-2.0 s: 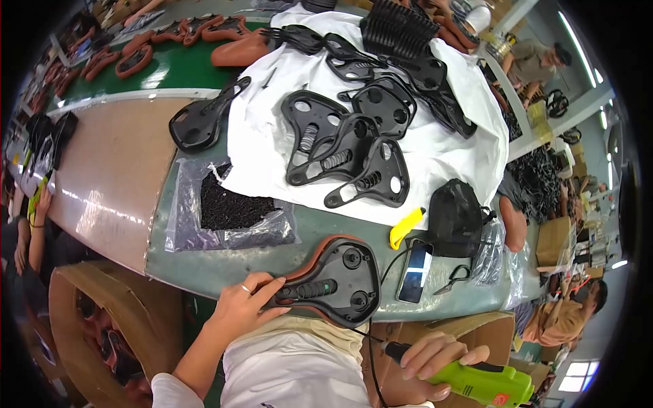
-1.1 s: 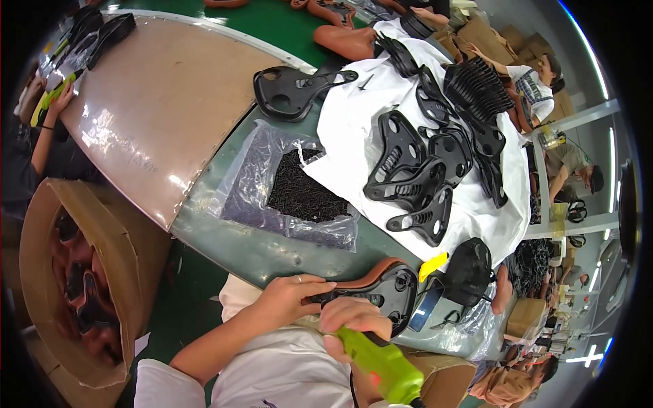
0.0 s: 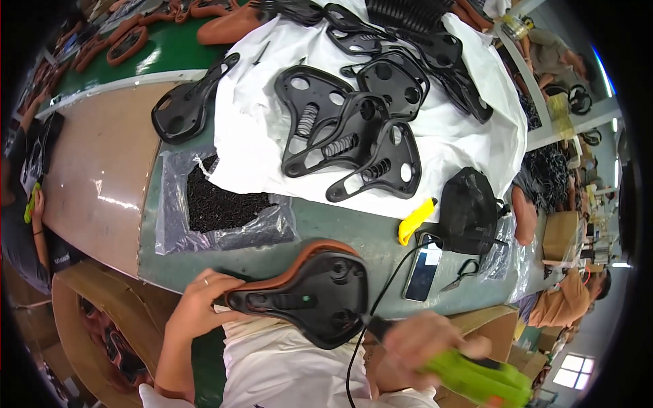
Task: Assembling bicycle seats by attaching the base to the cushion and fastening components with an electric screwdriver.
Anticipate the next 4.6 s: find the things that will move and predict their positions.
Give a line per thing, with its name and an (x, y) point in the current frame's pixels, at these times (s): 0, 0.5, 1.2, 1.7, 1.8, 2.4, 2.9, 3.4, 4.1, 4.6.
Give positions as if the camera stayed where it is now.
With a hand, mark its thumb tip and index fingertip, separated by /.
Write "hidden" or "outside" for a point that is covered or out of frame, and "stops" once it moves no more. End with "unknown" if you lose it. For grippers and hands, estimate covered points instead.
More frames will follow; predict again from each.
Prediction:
green electric screwdriver: (464, 374) (413, 338) (443, 358) (449, 366) (451, 367) (425, 376) (397, 376) (411, 354) (430, 355) (447, 340)
brown bicycle seat with black base: (309, 294) (313, 293) (315, 294) (311, 288) (310, 288) (312, 281) (307, 280) (301, 278) (300, 299) (306, 283)
left hand: (248, 317)/(243, 284) (239, 206)/(231, 206) (313, 313)/(309, 308) (321, 328)/(324, 322) (323, 332)/(324, 325) (329, 320)/(332, 311) (330, 321)/(330, 314) (333, 319)/(330, 312) (237, 202)/(229, 202) (327, 306)/(323, 300)
right hand: (425, 383)/(469, 346) (347, 318)/(401, 296) (376, 354)/(417, 327) (405, 368)/(438, 335) (408, 372)/(438, 337) (381, 361)/(419, 347) (343, 358)/(380, 347) (354, 343)/(386, 324) (357, 346)/(403, 320) (397, 337)/(426, 304)

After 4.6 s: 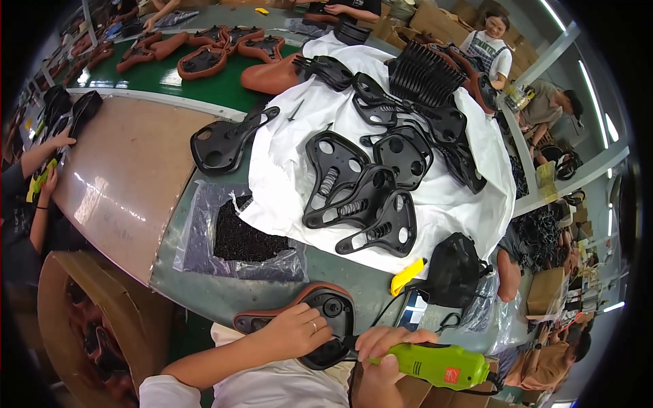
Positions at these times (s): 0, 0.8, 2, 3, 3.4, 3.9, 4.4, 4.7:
green electric screwdriver: (428, 363) (418, 340) (417, 352) (376, 312) (390, 327) (405, 363) (420, 400) (411, 404)
brown bicycle seat with black base: (314, 314) (304, 323) (309, 314) (289, 324) (289, 324) (309, 319) stops
left hand: (325, 339)/(323, 333) (263, 239)/(257, 241) (321, 335)/(315, 329) (258, 244)/(260, 238) (275, 248)/(262, 251) (310, 346)/(303, 340) (319, 365)/(316, 358) (316, 367)/(312, 359)
right hand: (388, 358)/(412, 336) (373, 320)/(405, 312) (356, 346)/(394, 323) (319, 297)/(346, 284) (325, 322)/(351, 295) (342, 364)/(380, 336) (374, 403)/(402, 375) (359, 400)/(389, 377)

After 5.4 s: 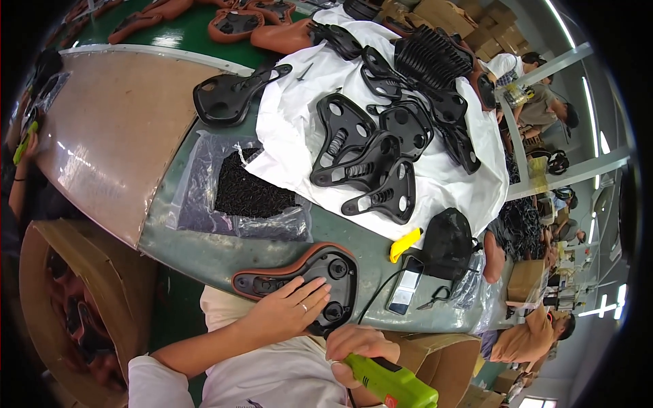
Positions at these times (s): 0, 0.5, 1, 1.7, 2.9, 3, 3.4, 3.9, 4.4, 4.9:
green electric screwdriver: (386, 380) (384, 385) (377, 376) (364, 367) hidden hidden hidden (409, 337) (431, 326) (443, 336)
brown bicycle seat with black base: (308, 280) (306, 282) (304, 282) (309, 273) hidden hidden hidden hidden (148, 28) (148, 28)
left hand: (306, 332)/(324, 298) (310, 319)/(325, 297) (311, 317)/(326, 296) (309, 324)/(324, 296) (262, 197)/(251, 191) (264, 191)/(253, 185) (296, 307)/(293, 297) (332, 327)/(332, 319) (282, 136)/(279, 124) (260, 36)/(260, 45)
right hand: (328, 363)/(363, 348) (336, 377)/(370, 356) (319, 365)/(345, 346) (310, 357)/(327, 337) (326, 367)/(334, 363) (338, 381)/(344, 376) (354, 325)/(371, 323) (361, 333)/(368, 323) (375, 324)/(404, 309) (416, 318)/(437, 308)

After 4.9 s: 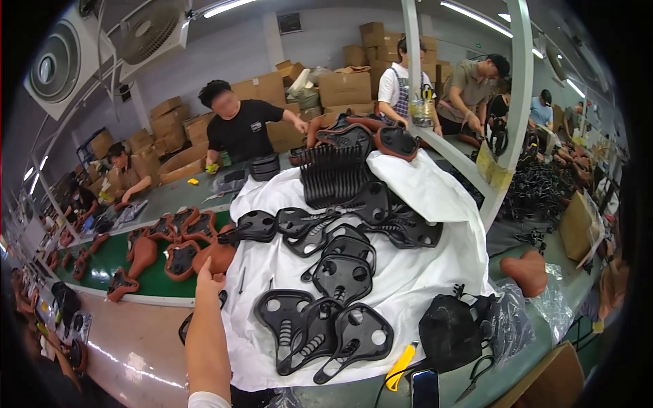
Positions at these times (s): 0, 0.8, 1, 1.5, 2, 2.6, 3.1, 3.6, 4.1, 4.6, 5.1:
brown bicycle seat cushion: (215, 256) outside outside outside outside outside outside outside outside outside outside
black plastic seat base: (358, 338) (358, 338) (358, 338) (358, 338) (343, 356) outside outside outside outside outside outside
left hand: (207, 256)/(213, 262) outside outside (326, 391)/(319, 376) (328, 385)/(315, 363) outside outside outside outside outside (252, 394)/(247, 394)

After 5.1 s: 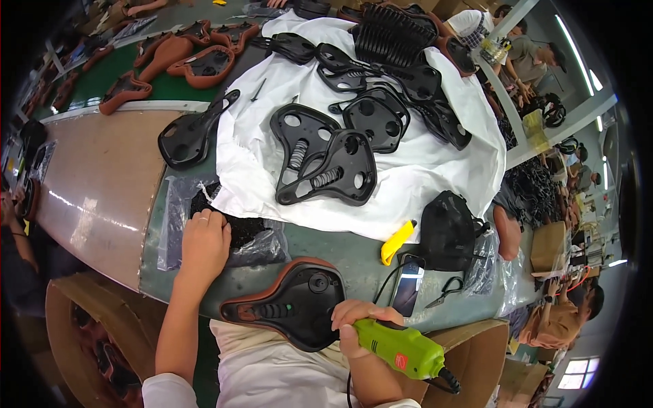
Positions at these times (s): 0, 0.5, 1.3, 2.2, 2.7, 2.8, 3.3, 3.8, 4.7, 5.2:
green electric screwdriver: (396, 347) (405, 345) (430, 357) (418, 358) (397, 349) (403, 343) (432, 347) (432, 333) (414, 305) (405, 297)
left hand: (228, 228)/(222, 227) (257, 263)/(254, 261) (317, 333)/(307, 328) (237, 221)/(231, 219) (239, 219)/(233, 219) (240, 221)/(235, 222) (321, 325)/(311, 319) (319, 322)/(319, 314) (245, 230)/(239, 231) (275, 249)/(269, 247)
right hand: (339, 327)/(377, 311) (341, 326)/(380, 309) (382, 356)/(411, 323) (361, 337)/(399, 326) (341, 333)/(371, 321) (346, 332)/(378, 317) (371, 328)/(406, 307) (370, 333)/(405, 306) (356, 290)/(388, 276) (344, 285)/(370, 271)

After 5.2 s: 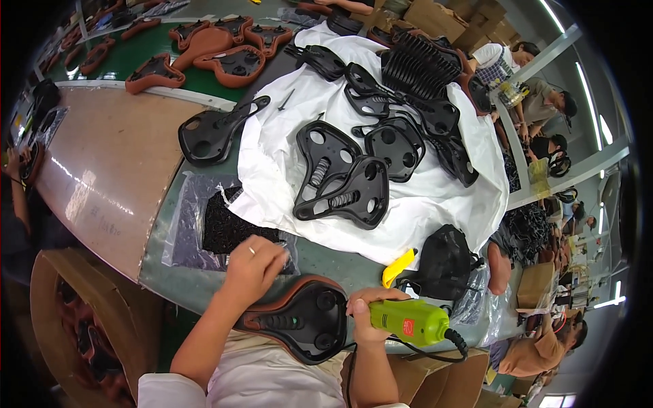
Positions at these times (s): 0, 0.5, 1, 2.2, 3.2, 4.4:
green electric screwdriver: (405, 319) (413, 341) (412, 365) outside outside (404, 369)
left hand: (287, 262)/(282, 258) (314, 323)/(312, 317) (276, 261)/(268, 250) (305, 335)/(300, 333) (311, 335)/(306, 330) (308, 341)/(305, 335)
right hand: (351, 304)/(377, 293) (348, 332)/(387, 312) (347, 350)/(387, 332) (315, 388)/(347, 379) (302, 400)/(333, 391) (338, 370)/(382, 341)

